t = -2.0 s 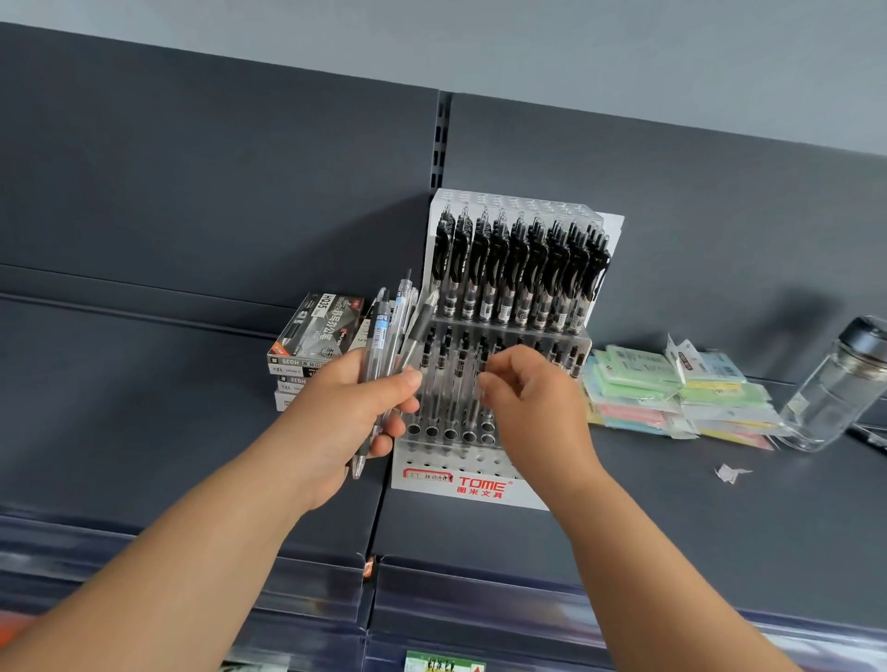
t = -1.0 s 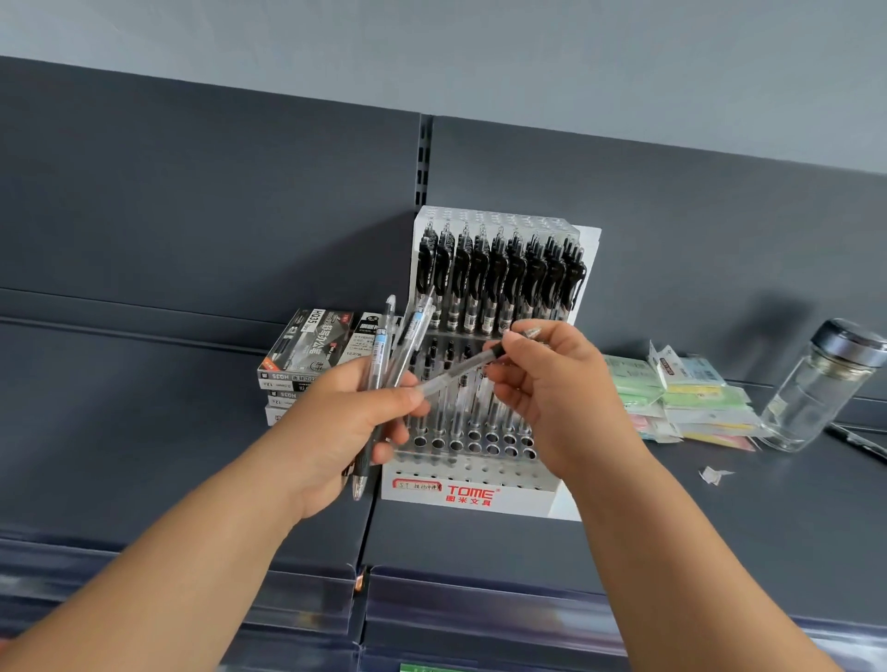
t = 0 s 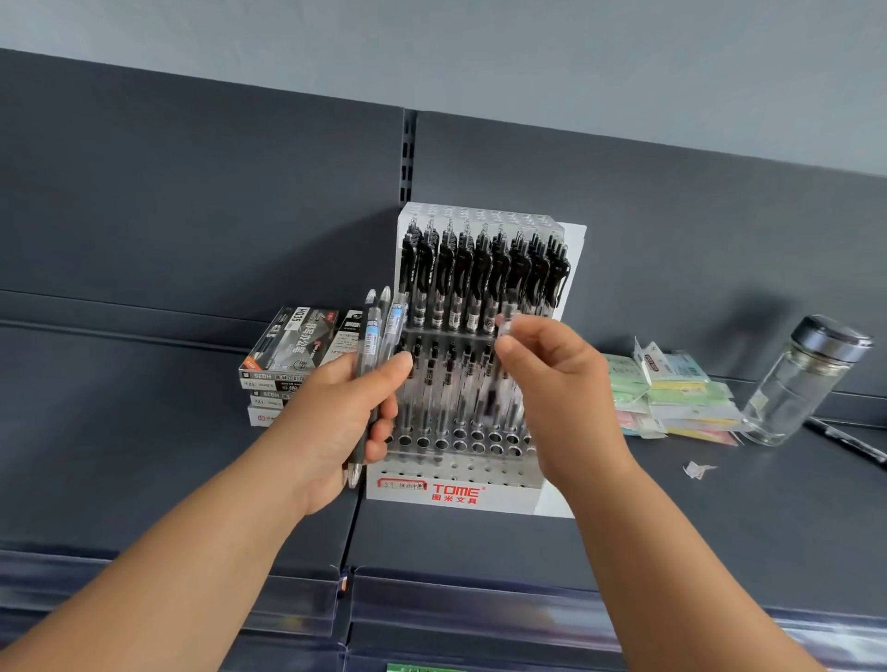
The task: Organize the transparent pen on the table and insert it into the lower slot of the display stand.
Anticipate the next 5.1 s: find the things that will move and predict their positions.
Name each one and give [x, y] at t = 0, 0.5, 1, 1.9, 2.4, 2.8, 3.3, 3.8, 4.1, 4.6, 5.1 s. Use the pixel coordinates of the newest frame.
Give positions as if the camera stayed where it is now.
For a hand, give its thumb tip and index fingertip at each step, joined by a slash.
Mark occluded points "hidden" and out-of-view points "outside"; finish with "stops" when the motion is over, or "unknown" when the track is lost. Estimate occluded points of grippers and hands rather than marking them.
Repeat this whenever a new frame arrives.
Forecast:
bunch of transparent pens: [373, 371] [372, 378] [377, 380] [392, 383] [385, 384] [390, 390] [406, 390] [401, 367] [414, 360] [407, 377] [409, 384]
transparent pen with black grip: [496, 363] [471, 388] [464, 408] hidden hidden hidden hidden hidden hidden hidden hidden
transparent pen with black grip: hidden hidden hidden [489, 363] [499, 386] [486, 405] hidden hidden hidden hidden hidden
transparent pen with black grip: hidden hidden hidden hidden hidden [420, 370] [451, 371] [487, 369] [481, 388] [517, 360] [519, 382]
left hand: [411, 357]/[408, 374] [398, 382]/[402, 380] [402, 384]/[400, 381] [434, 386]/[441, 387] [421, 381]/[403, 396] [419, 390]/[421, 392] [442, 395]/[444, 392] [439, 373]/[443, 367] [451, 371]/[457, 364] [434, 360]/[433, 370] [435, 362]/[440, 376]
right hand: [500, 338]/[495, 331] [475, 360]/[470, 370] [474, 395]/[469, 399] [533, 324]/[534, 332] [512, 350]/[511, 354] [495, 384]/[495, 395] [504, 347]/[504, 349] [535, 359]/[547, 360] [490, 385]/[474, 391] [509, 346]/[500, 360] [522, 348]/[526, 334]

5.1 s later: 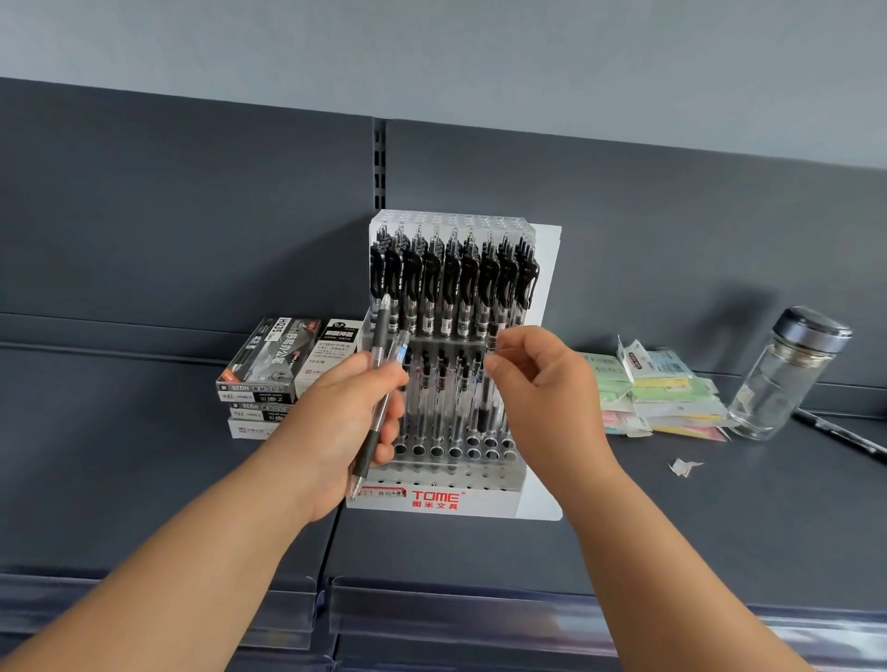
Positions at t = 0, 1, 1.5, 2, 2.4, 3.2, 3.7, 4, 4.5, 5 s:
transparent pen with black grip: hidden [433, 409] [496, 376] [506, 392] [499, 413] hidden hidden hidden hidden hidden
transparent pen with black grip: hidden [418, 371] [400, 375] [393, 377] [406, 385] [445, 399] [517, 402] [536, 378] [514, 407] [518, 418]
left hand: [403, 368]/[408, 382] [440, 388]/[449, 397] [425, 384]/[446, 393] [403, 369]/[426, 400] [412, 391]/[433, 408] [413, 370]/[403, 358] [454, 389]/[444, 370] [423, 437]/[415, 410] [405, 445]/[395, 417] [400, 449]/[392, 421]
right hand: [490, 351]/[492, 336] [466, 353]/[453, 353] [523, 335]/[525, 340] [517, 359]/[515, 357] [506, 391]/[504, 399] [492, 411]/[491, 416] [501, 371]/[497, 372] [545, 351]/[546, 344] [521, 392]/[521, 389] [523, 414]/[517, 419]

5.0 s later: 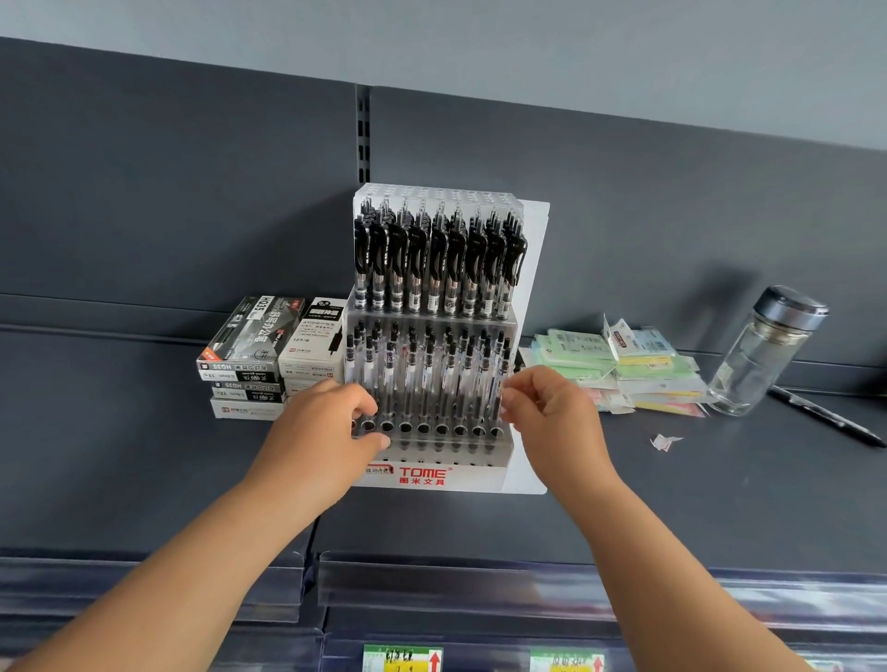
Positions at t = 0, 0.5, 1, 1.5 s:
left hand: [387, 426]/[378, 398] [385, 427]/[376, 400] [389, 442]/[340, 399] [374, 426]/[337, 409]
right hand: [510, 390]/[503, 395] [513, 398]/[507, 407] [461, 444]/[505, 387] [468, 439]/[504, 387]

